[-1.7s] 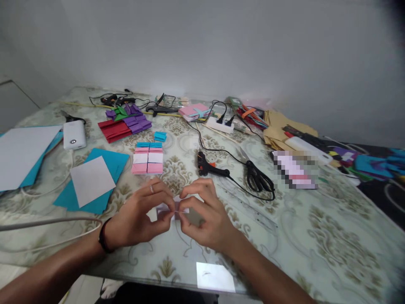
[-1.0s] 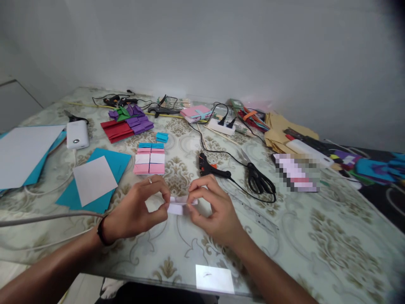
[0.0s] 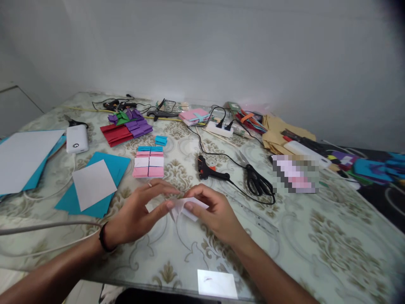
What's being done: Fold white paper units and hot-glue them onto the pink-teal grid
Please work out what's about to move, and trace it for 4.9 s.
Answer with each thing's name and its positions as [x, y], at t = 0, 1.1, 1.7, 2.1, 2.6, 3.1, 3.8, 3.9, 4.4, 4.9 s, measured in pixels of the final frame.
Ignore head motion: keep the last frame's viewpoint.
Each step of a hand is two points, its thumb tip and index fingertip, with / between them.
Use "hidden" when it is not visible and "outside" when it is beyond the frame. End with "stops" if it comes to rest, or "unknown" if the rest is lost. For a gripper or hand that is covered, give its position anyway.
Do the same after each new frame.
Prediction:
white folded paper: [183, 208] [178, 213] [175, 205] [175, 208] [178, 213] [180, 208] [174, 203] [175, 201] [175, 198] [167, 190]
left hand: [175, 206]/[180, 198] [174, 208]/[177, 201] [168, 200]/[169, 189] [169, 197]/[169, 199] [170, 204]/[175, 201] [171, 205]/[177, 204] [166, 201]/[175, 193] [169, 202]/[176, 199] [169, 198]/[175, 194] [167, 188]/[167, 181]
right hand: [183, 203]/[186, 203] [180, 211]/[176, 198] [184, 208]/[177, 193] [186, 213]/[174, 198] [182, 209]/[175, 206] [179, 207]/[176, 199] [177, 204]/[175, 203] [176, 203]/[177, 201] [177, 196]/[177, 197] [169, 186]/[170, 191]

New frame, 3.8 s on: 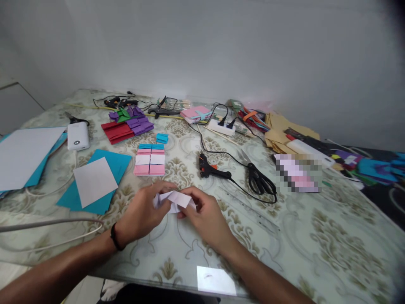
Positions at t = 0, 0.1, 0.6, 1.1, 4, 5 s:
white folded paper: [175, 201] [176, 199] [176, 196] [168, 188] [177, 179] [172, 184]
left hand: [167, 199]/[176, 191] [170, 199]/[177, 197] [170, 195]/[176, 191] [168, 186]/[168, 179] [181, 176]/[183, 177] [176, 183]/[175, 181]
right hand: [178, 202]/[176, 201] [177, 201]/[178, 199] [178, 194]/[178, 194] [170, 184]/[171, 189] unknown

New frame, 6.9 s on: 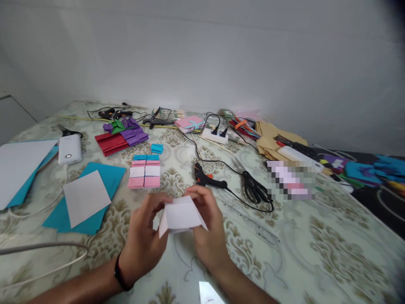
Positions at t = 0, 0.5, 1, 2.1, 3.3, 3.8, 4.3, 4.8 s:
white folded paper: [182, 215] [179, 213] [179, 235] [178, 204] [173, 204] [178, 213] stops
left hand: [168, 212]/[171, 204] [168, 207]/[167, 197] [174, 223]/[179, 215] [169, 199]/[173, 192] [166, 199]/[171, 188] [168, 201]/[180, 196] [177, 201]/[179, 195] [175, 197]/[172, 205]
right hand: [183, 212]/[186, 195] [181, 212]/[176, 201] [171, 220]/[178, 216] [177, 199]/[175, 204] unknown

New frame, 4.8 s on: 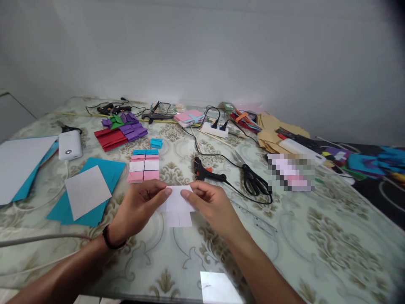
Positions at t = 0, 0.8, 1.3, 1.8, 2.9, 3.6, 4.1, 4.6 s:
white folded paper: [178, 203] [177, 204] [173, 213] [173, 217] [171, 212] [172, 215] [168, 207] [175, 199]
left hand: [173, 190]/[170, 197] [171, 189]/[172, 193] [174, 194]/[174, 201] [175, 197]/[172, 207] [172, 193]/[172, 201] [177, 200]/[174, 209] [171, 190]/[171, 200] [173, 200]/[174, 194]
right hand: [180, 191]/[182, 198] [183, 188]/[184, 195] [178, 195]/[180, 203] [176, 197]/[177, 206] [181, 193]/[181, 199] [178, 197]/[180, 199] [182, 196]/[186, 200] [179, 195]/[185, 202]

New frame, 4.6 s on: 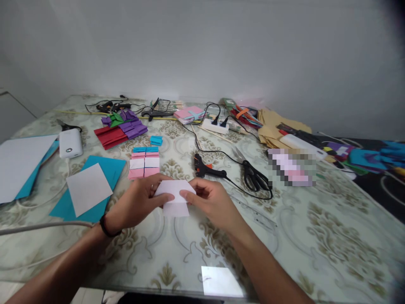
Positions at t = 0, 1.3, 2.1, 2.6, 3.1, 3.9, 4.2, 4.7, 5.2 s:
white folded paper: [175, 195] [175, 197] [175, 186] [180, 186] [178, 200] [168, 193] [168, 203] [170, 193] [169, 200]
left hand: [174, 196]/[174, 190] [169, 184]/[170, 190] [177, 194]/[173, 192] [178, 196]/[174, 196] [175, 195]/[166, 208] [174, 186]/[173, 195] [176, 195]/[180, 199] [178, 195]/[178, 201] [178, 200]/[177, 207]
right hand: [179, 191]/[186, 198] [181, 189]/[179, 185] [178, 195]/[179, 189] [180, 192]/[181, 185] [176, 196]/[179, 200] [174, 190]/[178, 212] [174, 194]/[182, 211] [181, 188]/[184, 208] [178, 192]/[181, 202]

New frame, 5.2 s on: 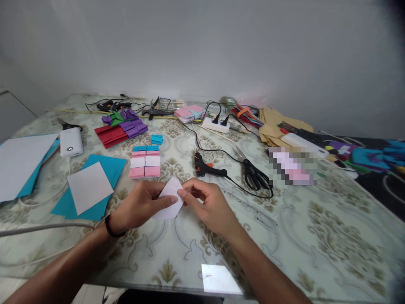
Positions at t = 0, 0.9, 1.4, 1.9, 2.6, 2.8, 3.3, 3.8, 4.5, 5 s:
white folded paper: [170, 198] [173, 210] [171, 213] [173, 196] [171, 193] [172, 193] [174, 200] [175, 198] [172, 201] [170, 203]
left hand: [178, 198]/[177, 206] [182, 212]/[172, 220] [180, 210]/[175, 215] [177, 193]/[174, 197] [175, 193]/[168, 198] [177, 194]/[172, 198] [181, 200]/[161, 213] [179, 198]/[174, 208] [176, 198]/[175, 207] [176, 202]/[171, 215]
right hand: [179, 190]/[181, 201] [181, 193]/[187, 205] [178, 196]/[182, 206] [178, 190]/[186, 206] [178, 191]/[185, 200] [177, 191]/[182, 197] [175, 195]/[180, 203] [185, 183]/[183, 196] [182, 199]/[183, 202] [181, 204]/[183, 206]

